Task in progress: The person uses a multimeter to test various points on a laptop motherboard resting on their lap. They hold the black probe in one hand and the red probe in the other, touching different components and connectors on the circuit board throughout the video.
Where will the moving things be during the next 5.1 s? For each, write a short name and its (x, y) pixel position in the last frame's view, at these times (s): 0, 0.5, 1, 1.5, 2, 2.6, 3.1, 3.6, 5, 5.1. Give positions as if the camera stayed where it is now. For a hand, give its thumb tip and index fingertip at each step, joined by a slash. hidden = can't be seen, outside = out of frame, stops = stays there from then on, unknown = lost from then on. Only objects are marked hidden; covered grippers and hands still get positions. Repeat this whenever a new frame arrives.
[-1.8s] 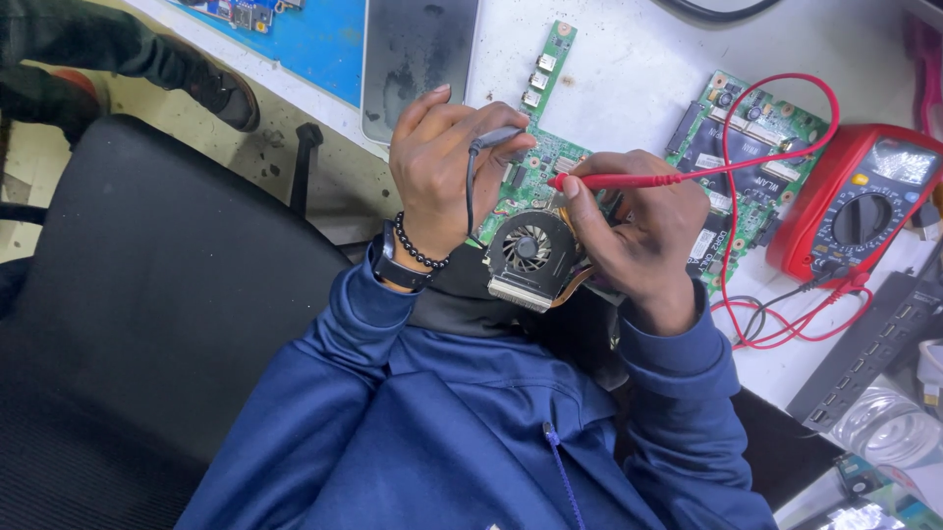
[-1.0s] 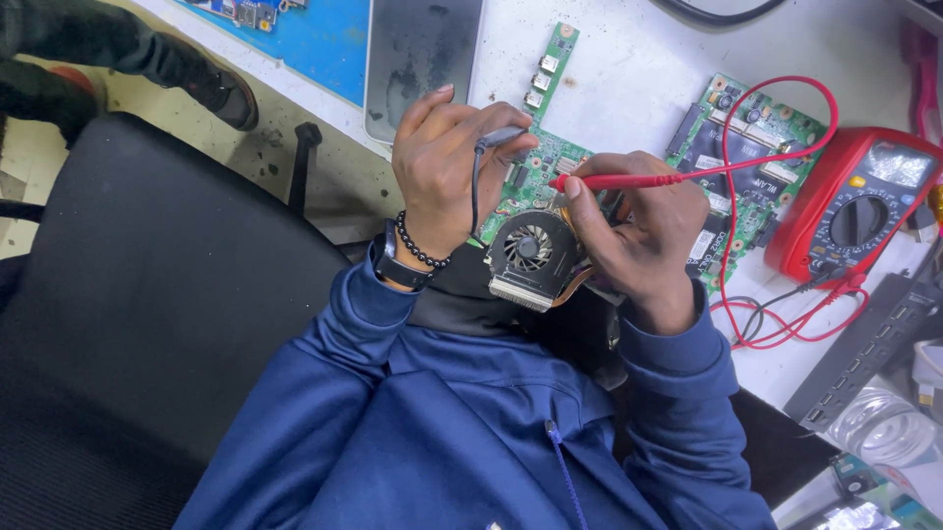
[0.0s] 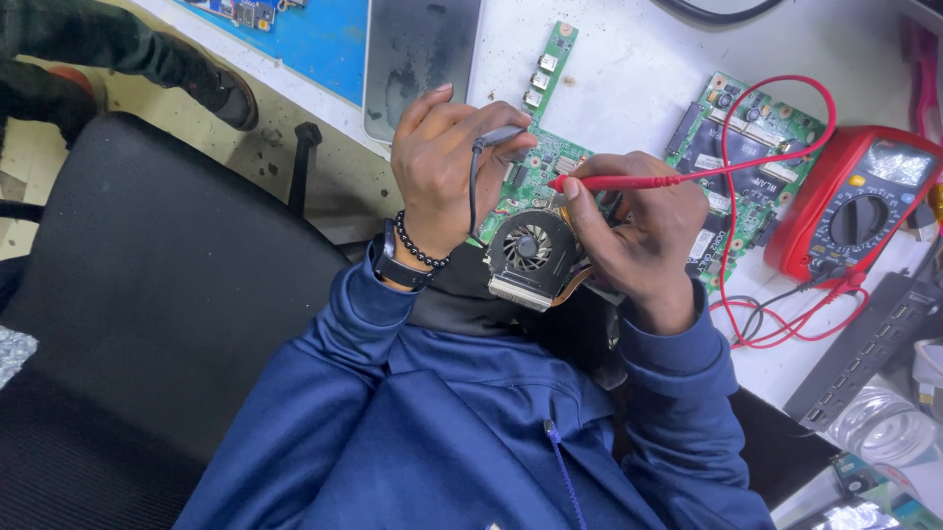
red multimeter probe: (613, 183) (613, 184) (613, 185) (613, 185) (612, 186) (610, 185) (611, 185) (612, 185) (753, 167) (749, 167)
right hand: (569, 174)/(577, 180) (570, 176)/(575, 181) (569, 176)/(577, 181) (570, 176)/(579, 182) (569, 176)/(577, 181) (567, 177)/(575, 182) (568, 175)/(577, 181) (566, 176)/(575, 179) (721, 164)/(716, 156) (702, 165)/(719, 158)

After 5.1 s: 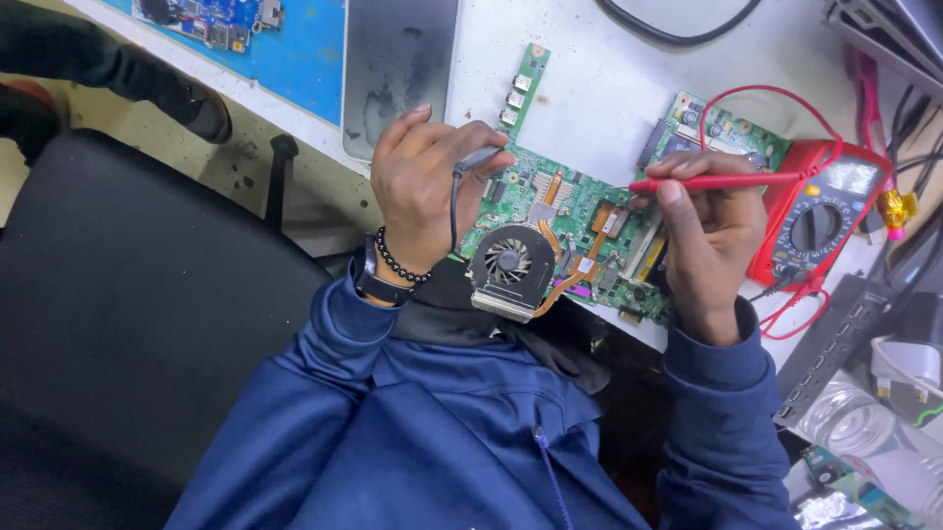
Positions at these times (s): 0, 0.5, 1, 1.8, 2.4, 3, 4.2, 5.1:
red multimeter probe: (712, 183) (686, 197) (667, 199) stops
right hand: (668, 181)/(684, 174) (640, 189)/(653, 179) (611, 189)/(630, 187) (621, 186)/(633, 184) stops

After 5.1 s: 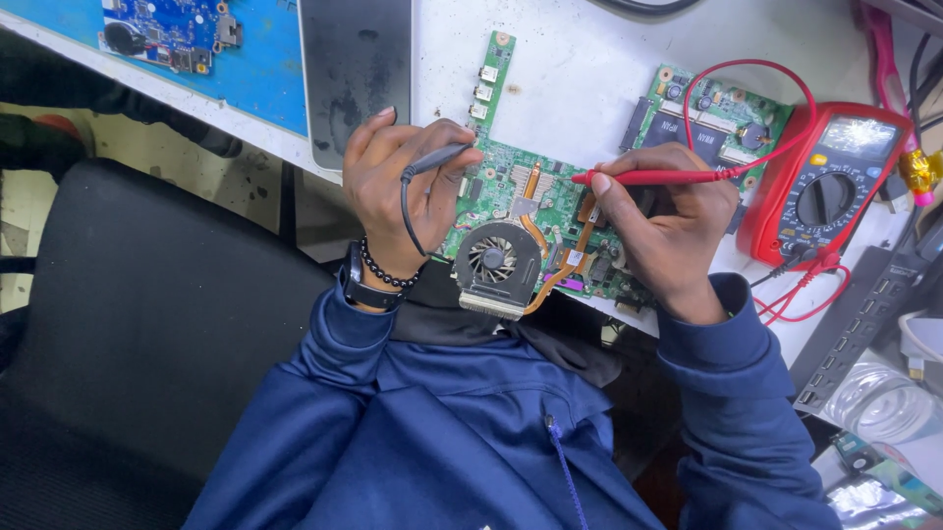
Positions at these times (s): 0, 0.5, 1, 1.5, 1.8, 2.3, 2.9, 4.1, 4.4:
red multimeter probe: (651, 177) (651, 177) (648, 181) (649, 182) (649, 180) (647, 180) (648, 180) (787, 186) (788, 239)
right hand: (597, 174)/(611, 171) (596, 172)/(610, 172) (589, 175)/(604, 173) (592, 177)/(607, 175) (590, 177)/(606, 174) (589, 178)/(603, 175) (588, 177)/(601, 174) (728, 172)/(761, 167) (731, 217)/(752, 222)

